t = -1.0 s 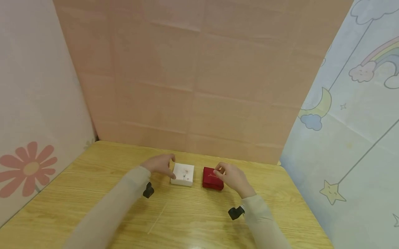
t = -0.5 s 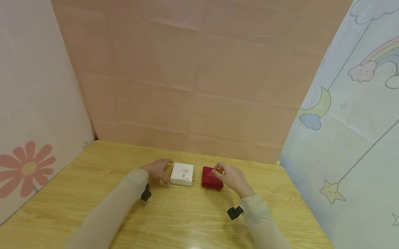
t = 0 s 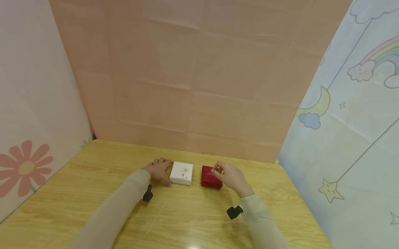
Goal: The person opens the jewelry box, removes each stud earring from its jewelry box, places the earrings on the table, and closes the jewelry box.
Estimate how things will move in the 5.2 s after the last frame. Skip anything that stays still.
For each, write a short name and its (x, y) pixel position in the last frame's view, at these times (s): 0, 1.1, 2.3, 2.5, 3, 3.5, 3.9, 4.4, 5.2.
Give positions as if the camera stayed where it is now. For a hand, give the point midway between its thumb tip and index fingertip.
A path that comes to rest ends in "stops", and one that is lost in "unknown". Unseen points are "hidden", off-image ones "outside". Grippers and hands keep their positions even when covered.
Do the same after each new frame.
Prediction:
right hand: (215, 174) (215, 174) (190, 171) (189, 174) stops

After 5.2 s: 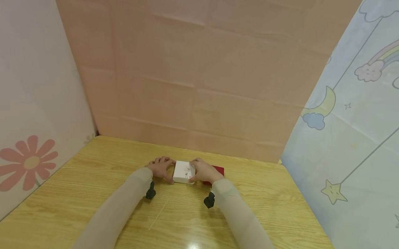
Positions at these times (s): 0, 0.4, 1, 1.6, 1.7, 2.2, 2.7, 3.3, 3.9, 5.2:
white jewelry box lid with flower print: (184, 171) (184, 171) (185, 171) (184, 170) (184, 170) (186, 169) (189, 167) stops
left hand: (177, 175) (177, 174) (177, 174) (177, 174) (177, 174) (178, 173) (182, 171) (185, 167) stops
right hand: (190, 174) (190, 174) (190, 174) (190, 174) (190, 174) (192, 172) (196, 170) stops

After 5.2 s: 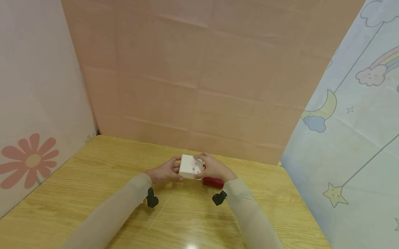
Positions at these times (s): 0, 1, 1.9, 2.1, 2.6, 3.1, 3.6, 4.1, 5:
white jewelry box lid with flower print: (191, 165) (192, 166) (192, 165) (192, 165) (194, 163) (203, 158) (233, 161) (241, 177) (241, 180)
white jewelry box base with black insert: hidden hidden hidden (190, 176) (190, 174) (190, 168) stops
right hand: (196, 168) (195, 168) (196, 168) (196, 168) (197, 166) (209, 161) (237, 164) (247, 180) (247, 184)

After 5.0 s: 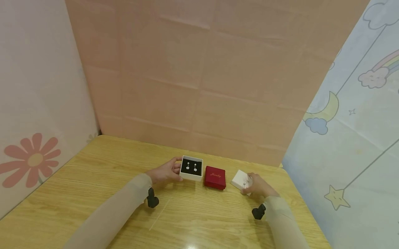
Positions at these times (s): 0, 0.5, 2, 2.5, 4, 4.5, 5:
right hand: (249, 186) (246, 175) (208, 164) (203, 166) stops

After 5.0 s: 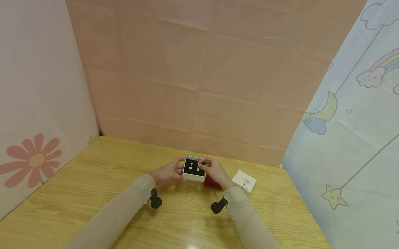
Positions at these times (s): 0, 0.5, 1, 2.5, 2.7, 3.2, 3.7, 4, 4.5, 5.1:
pearl stud earring: (198, 169) (198, 168) (200, 165) (213, 185) (212, 189) (210, 195) (210, 198) (213, 199) stops
right hand: (201, 167) (202, 165) (204, 162) (217, 183) (216, 188) (214, 196) (213, 199) stops

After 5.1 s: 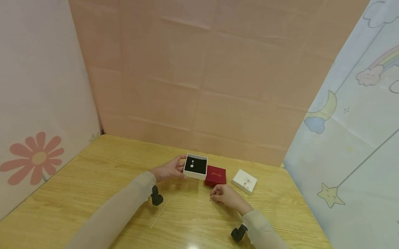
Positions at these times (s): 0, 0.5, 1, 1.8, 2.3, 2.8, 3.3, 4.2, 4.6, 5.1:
right hand: (214, 200) (214, 199) (216, 189) (209, 161) (202, 161) (200, 163) stops

